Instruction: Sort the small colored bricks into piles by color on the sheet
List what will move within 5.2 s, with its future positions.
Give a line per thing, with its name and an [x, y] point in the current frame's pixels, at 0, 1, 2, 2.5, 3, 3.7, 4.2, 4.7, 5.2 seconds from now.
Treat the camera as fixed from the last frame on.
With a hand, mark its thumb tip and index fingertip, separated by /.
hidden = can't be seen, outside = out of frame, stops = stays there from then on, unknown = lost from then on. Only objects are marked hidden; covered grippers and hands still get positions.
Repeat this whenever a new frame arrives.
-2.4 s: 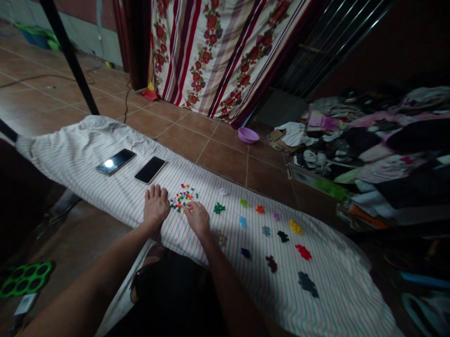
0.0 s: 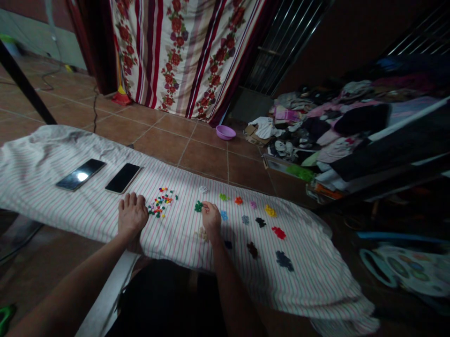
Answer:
small green brick: hidden [165, 213] [171, 219] [168, 222] [174, 218] [204, 209] stops
left hand: [144, 206]/[143, 199] [143, 212]/[141, 200] [153, 233]/[152, 216] [157, 227]/[160, 213] [146, 220]/[141, 207] [147, 220]/[141, 208] [146, 216]/[143, 207] [143, 206]/[141, 196] [144, 205]/[141, 196]
right hand: [204, 209]/[201, 204] [168, 218]/[163, 214] [173, 223]/[170, 220] [170, 227]/[167, 225] [175, 223]/[173, 220] [205, 213]/[202, 210] [205, 214]/[203, 211] [204, 213]/[202, 211] [205, 210]/[203, 208]

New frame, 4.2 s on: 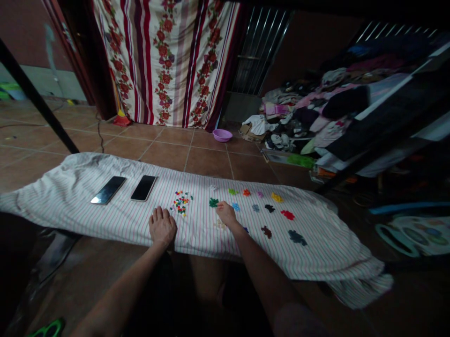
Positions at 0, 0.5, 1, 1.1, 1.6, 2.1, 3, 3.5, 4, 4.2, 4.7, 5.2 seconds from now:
left hand: [170, 217]/[166, 210] [166, 209]/[161, 202] stops
right hand: [219, 210]/[217, 207] [218, 209]/[216, 207] [219, 206]/[216, 205] [219, 206]/[217, 205] [190, 215]/[187, 211] [187, 215]/[184, 214] [187, 214]/[185, 215] [190, 212]/[186, 212] [183, 216]/[182, 215] [182, 215]/[181, 213] [182, 213]/[181, 212] [182, 211]/[180, 210]

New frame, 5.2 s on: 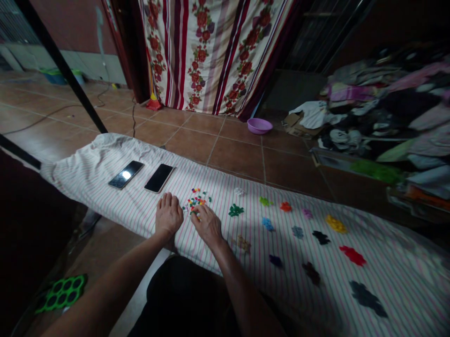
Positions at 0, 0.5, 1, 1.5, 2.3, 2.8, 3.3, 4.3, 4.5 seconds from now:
small green brick: [192, 212] [200, 209] [228, 201] [239, 206] [240, 209] [237, 206] hidden hidden hidden
right hand: [195, 214]/[193, 212] [201, 211]/[198, 210] [231, 204]/[225, 201] [242, 208]/[237, 206] [245, 212]/[236, 209] [242, 209]/[236, 206] [219, 206]/[213, 205] [197, 214]/[192, 212] [197, 214]/[192, 211]

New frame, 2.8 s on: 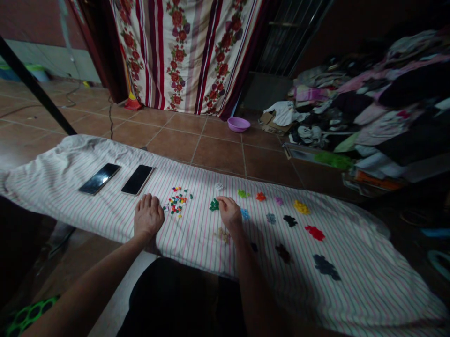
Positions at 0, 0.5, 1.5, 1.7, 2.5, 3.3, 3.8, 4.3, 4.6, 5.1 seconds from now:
small green bricks: hidden hidden [177, 209] [176, 209] [177, 208] [211, 196] [219, 203] [215, 200] [214, 200] hidden
right hand: [221, 202]/[215, 200] [199, 202]/[194, 201] [179, 212]/[174, 210] [179, 212]/[174, 210] [181, 211]/[177, 211] [213, 198]/[208, 197] [217, 201]/[213, 200] [218, 202]/[213, 200] [219, 202]/[212, 199] [198, 200]/[192, 198]

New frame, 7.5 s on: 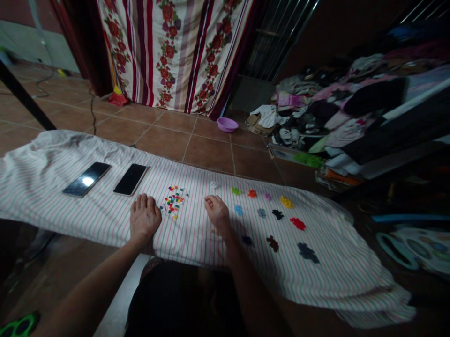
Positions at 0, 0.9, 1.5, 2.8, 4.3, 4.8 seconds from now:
small green brick: [206, 198] [217, 204] hidden hidden hidden hidden
small orange brick: hidden hidden hidden [176, 208] [258, 193] [256, 193]
right hand: [207, 203]/[204, 201] [220, 206]/[217, 208] [202, 202]/[198, 202] [177, 210]/[174, 211] [260, 194]/[256, 194] [260, 194]/[254, 192]

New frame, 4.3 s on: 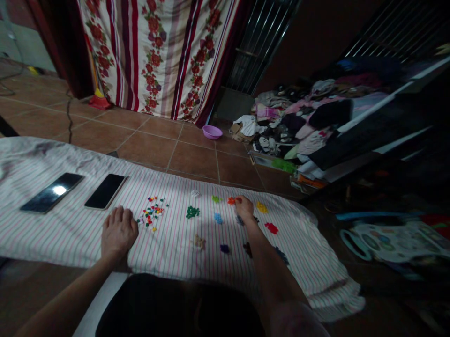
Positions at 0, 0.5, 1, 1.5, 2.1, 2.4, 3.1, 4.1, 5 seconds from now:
small green brick: hidden hidden hidden hidden hidden [155, 214] [170, 211] [193, 209] hidden
right hand: [238, 201]/[234, 200] [238, 201]/[233, 198] [224, 203]/[218, 198] [222, 202]/[216, 198] [174, 214]/[169, 214] [157, 219]/[153, 215] [172, 215]/[168, 213] [194, 211]/[189, 210] [165, 216]/[163, 214]

